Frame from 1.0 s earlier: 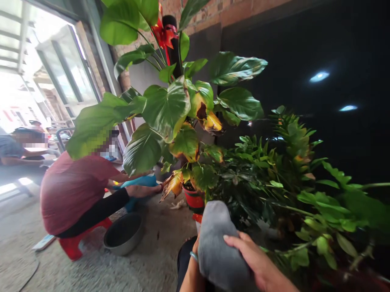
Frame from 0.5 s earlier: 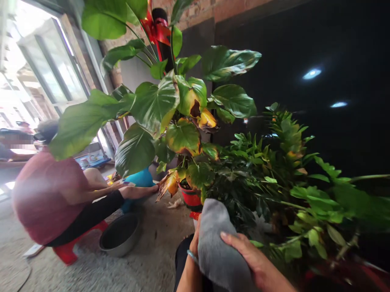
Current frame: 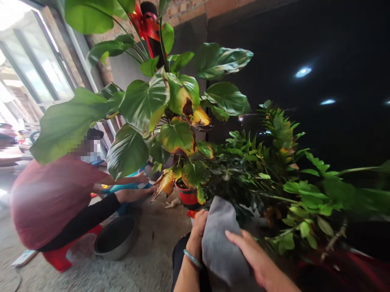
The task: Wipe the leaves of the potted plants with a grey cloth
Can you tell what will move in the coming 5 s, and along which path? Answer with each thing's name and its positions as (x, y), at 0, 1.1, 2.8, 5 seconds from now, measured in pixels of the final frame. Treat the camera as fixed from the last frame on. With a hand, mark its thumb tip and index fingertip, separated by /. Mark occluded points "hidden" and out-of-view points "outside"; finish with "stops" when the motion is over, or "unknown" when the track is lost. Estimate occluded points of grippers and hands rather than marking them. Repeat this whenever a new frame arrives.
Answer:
grey cloth: (223, 242) hidden (388, 284) (378, 282)
left hand: (215, 209)/(211, 216) (218, 213)/(216, 217) (254, 222)/(265, 215) (270, 240)/(271, 235)

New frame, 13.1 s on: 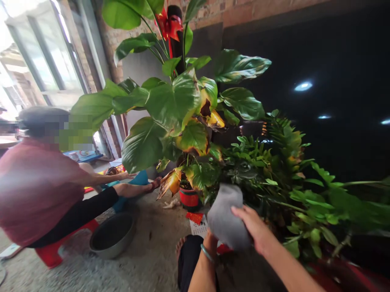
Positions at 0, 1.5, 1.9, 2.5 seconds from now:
grey cloth: (228, 217) (255, 204) (252, 186) (254, 183)
right hand: (231, 205)/(231, 209) (253, 201)/(257, 205) (253, 191)/(253, 192) (255, 187)/(255, 188)

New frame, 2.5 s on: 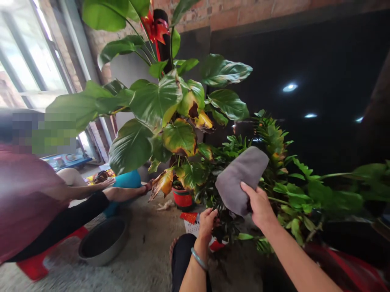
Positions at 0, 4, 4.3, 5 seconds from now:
grey cloth: (240, 180) (238, 229) (222, 225) (241, 189)
right hand: (241, 184)/(241, 185) (247, 248)/(238, 233) (325, 238)/(314, 237) (271, 206)/(276, 213)

